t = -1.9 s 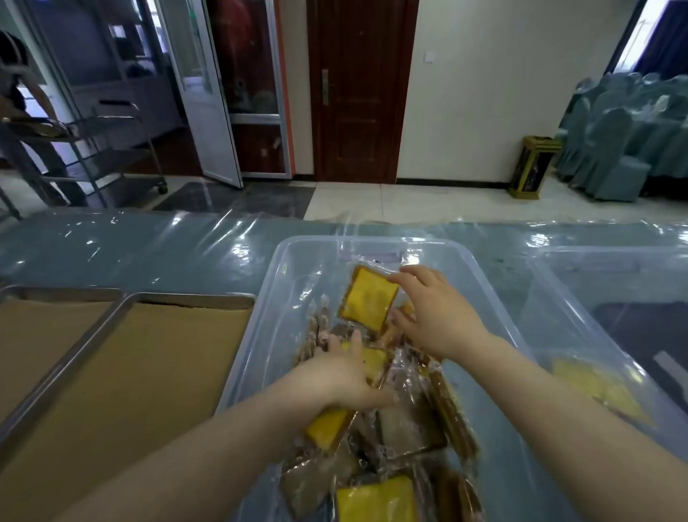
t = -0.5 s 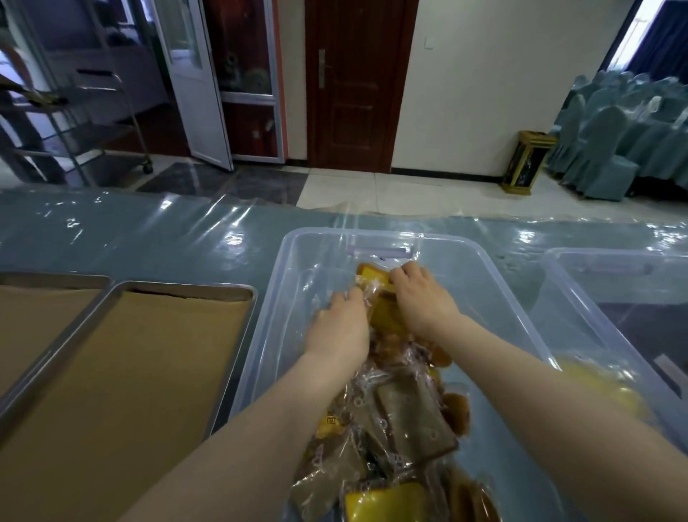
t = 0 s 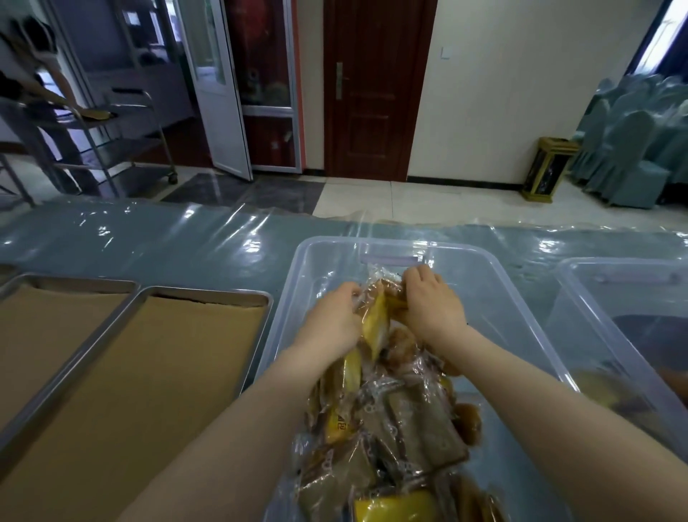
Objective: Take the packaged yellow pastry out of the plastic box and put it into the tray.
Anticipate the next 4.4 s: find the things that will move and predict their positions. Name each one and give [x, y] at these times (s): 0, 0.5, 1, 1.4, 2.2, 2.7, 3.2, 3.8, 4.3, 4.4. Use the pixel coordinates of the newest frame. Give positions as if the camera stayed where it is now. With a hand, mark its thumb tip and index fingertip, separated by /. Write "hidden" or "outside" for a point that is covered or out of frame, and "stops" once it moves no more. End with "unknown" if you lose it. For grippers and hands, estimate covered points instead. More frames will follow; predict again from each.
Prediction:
bunch of packaged yellow pastries: [360, 347] [258, 299] [72, 412] [61, 425] [82, 455] [64, 463] stops
bunch of packaged yellow pastries: [393, 296] [348, 268] [118, 384] [109, 435] [150, 460] [161, 474] stops
packaged yellow pastry: [396, 509] [396, 509] [396, 509] [396, 509] [396, 509] [396, 509] [396, 509] [412, 508] [381, 394] [379, 384]
left hand: [349, 313]/[362, 287] [193, 283]/[177, 258] outside outside/[1, 414] [68, 503]/[79, 435] [143, 435]/[149, 370] [330, 445]/[308, 356] [320, 443]/[313, 366] [321, 444]/[318, 371] [319, 441]/[314, 364]
right hand: [402, 303]/[406, 286] [331, 277]/[375, 242] [95, 407]/[111, 342] [91, 458]/[114, 408] [94, 501]/[141, 432] [159, 436]/[172, 384] [381, 433]/[372, 398] [414, 501]/[379, 440] [400, 403]/[390, 391] [393, 403]/[392, 387]

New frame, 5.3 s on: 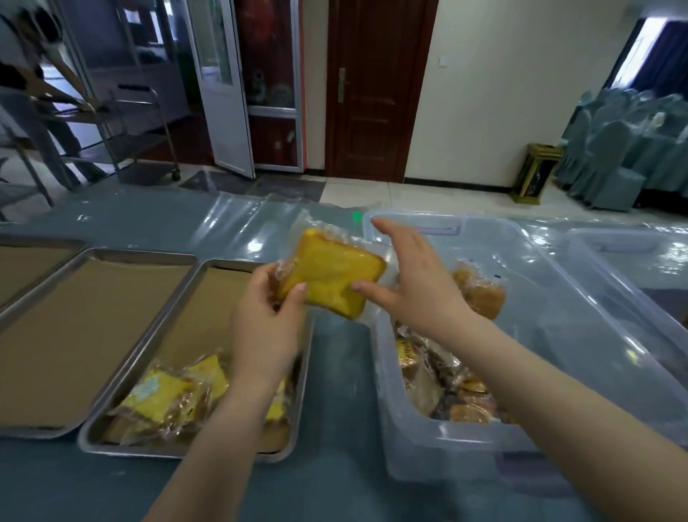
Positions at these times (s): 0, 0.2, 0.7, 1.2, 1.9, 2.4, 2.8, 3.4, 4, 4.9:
packaged yellow pastry: [331, 272] [249, 283] [222, 364] [224, 351] stops
packaged brown pastry: [420, 397] [420, 397] [420, 397] [420, 397] [420, 397] [420, 397] [420, 397] [431, 400] [444, 345] [473, 223]
bunch of packaged brown pastries: [456, 337] [456, 337] [456, 337] [456, 337] [449, 332] [432, 336] [432, 334] [430, 327] [433, 329] [463, 236]
left hand: [302, 280]/[300, 268] [218, 293]/[214, 285] [202, 372]/[189, 348] [262, 315]/[238, 268] [420, 307]/[401, 255] [406, 311]/[403, 264] [406, 316]/[404, 273] [423, 348]/[414, 342] [423, 320]/[427, 305] [430, 209]/[437, 193]
right hand: [351, 284]/[371, 217] [300, 292]/[309, 244] [307, 328]/[308, 296] [315, 321]/[309, 284] [469, 322]/[468, 304] [464, 343]/[434, 299] [463, 344]/[432, 302] [466, 333]/[431, 303] [448, 349]/[425, 308] [489, 229]/[479, 197]

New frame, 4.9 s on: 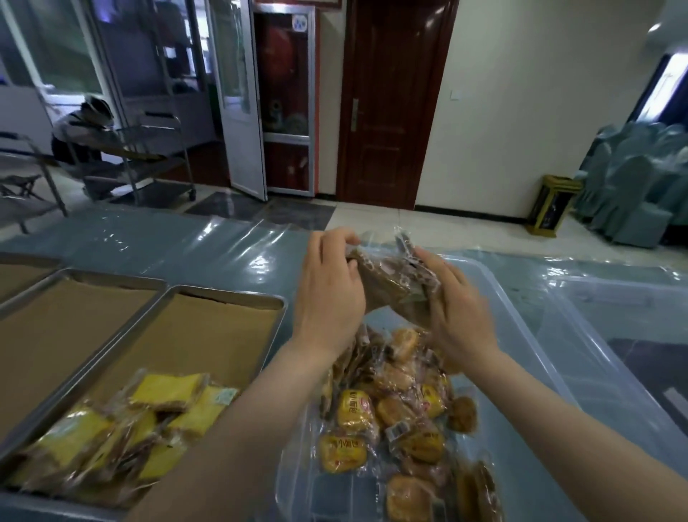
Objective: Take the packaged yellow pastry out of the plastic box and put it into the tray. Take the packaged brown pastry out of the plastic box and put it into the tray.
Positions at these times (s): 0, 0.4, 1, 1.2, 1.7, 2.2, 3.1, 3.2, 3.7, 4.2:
packaged brown pastry: [376, 282] [77, 303] outside outside outside outside outside stops
bunch of packaged brown pastries: [417, 282] [215, 272] outside outside outside [7, 395] [15, 388] stops
left hand: [349, 259]/[356, 242] [76, 254]/[54, 217] outside outside outside outside outside outside [140, 345]/[167, 321] [272, 321]/[289, 291]
right hand: [426, 281]/[415, 245] [217, 257]/[191, 211] outside outside outside outside outside [3, 408]/[2, 385] [251, 410]/[225, 396] [428, 339]/[424, 327]

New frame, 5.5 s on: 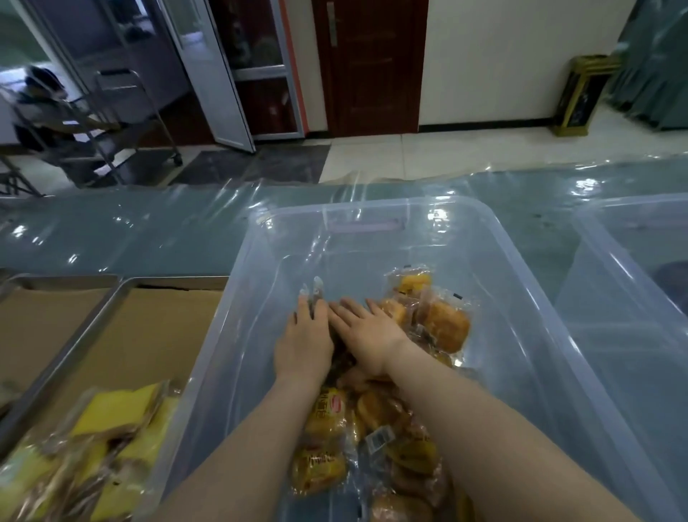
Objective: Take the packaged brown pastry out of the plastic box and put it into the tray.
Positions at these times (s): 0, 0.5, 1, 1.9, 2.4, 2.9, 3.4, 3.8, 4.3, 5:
packaged brown pastry: [312, 299] [316, 279] [104, 225] outside outside outside outside stops
packaged brown pastry: [335, 336] [342, 312] [277, 278] outside outside [1, 381] [4, 372] stops
left hand: [324, 322]/[321, 298] [319, 305]/[325, 285] [96, 283]/[100, 245] outside outside outside outside outside outside [94, 363]/[76, 283]
right hand: [339, 376]/[324, 302] [356, 319]/[333, 276] [301, 277]/[277, 241] outside outside outside outside outside outside [301, 323]/[295, 297]

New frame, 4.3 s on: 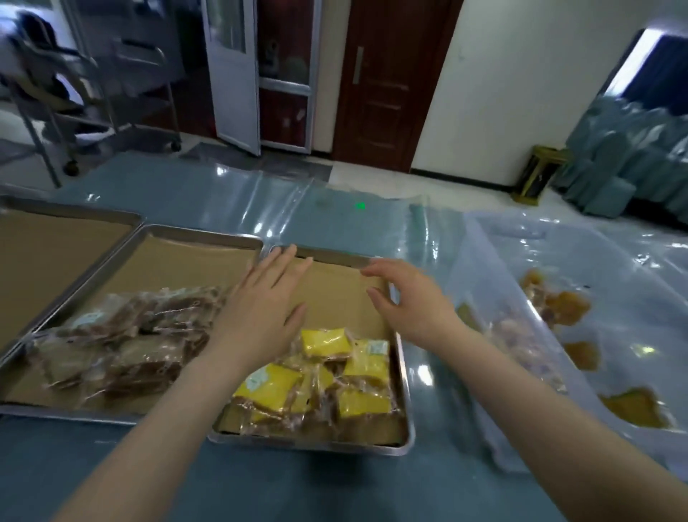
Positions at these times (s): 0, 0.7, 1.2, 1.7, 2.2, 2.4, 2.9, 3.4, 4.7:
packaged yellow pastry: [542, 333] [542, 333] [542, 333] [535, 325] [674, 299] outside [398, 316] [344, 356] [343, 350]
left hand: [308, 300]/[310, 250] [549, 265]/[546, 223] [529, 293]/[503, 248] [527, 292]/[506, 251] [575, 293]/[557, 257] [584, 287]/[570, 242] [355, 318]/[323, 289] [320, 342]/[283, 322] [533, 313]/[525, 265]
right hand: [369, 291]/[362, 273] [577, 272]/[562, 260] [493, 300]/[480, 276] [488, 311]/[491, 305] [594, 269]/[614, 269] [634, 250]/[631, 242] [501, 310]/[497, 284] [481, 336]/[481, 290] [553, 327]/[539, 305]

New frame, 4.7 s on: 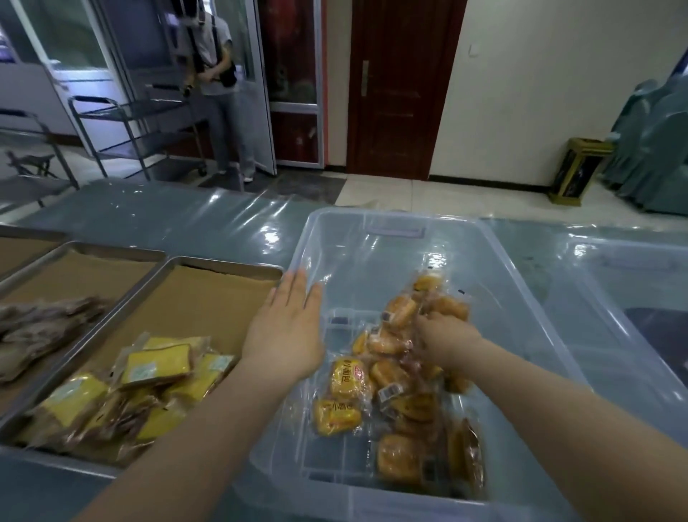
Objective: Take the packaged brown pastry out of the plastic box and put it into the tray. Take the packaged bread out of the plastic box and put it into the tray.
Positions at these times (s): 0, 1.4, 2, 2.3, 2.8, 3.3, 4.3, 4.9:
bunch of packaged bread rolls: [343, 396] [343, 396] [343, 396] [343, 396] [354, 403] [357, 348] [299, 238] outside
bunch of packaged bread rolls: [396, 326] [374, 316] [396, 311] [402, 323] [399, 342] [399, 322] [365, 233] outside
left hand: [326, 326]/[318, 268] [306, 321]/[316, 278] [347, 324]/[349, 297] [347, 383]/[358, 339] [345, 400]/[368, 370] [360, 330]/[366, 320] [303, 227]/[313, 193] outside
right hand: [411, 345]/[409, 317] [407, 331]/[370, 303] [419, 317]/[394, 283] [425, 339]/[407, 302] [408, 393]/[393, 322] [423, 327]/[392, 291] [390, 237]/[364, 196] outside

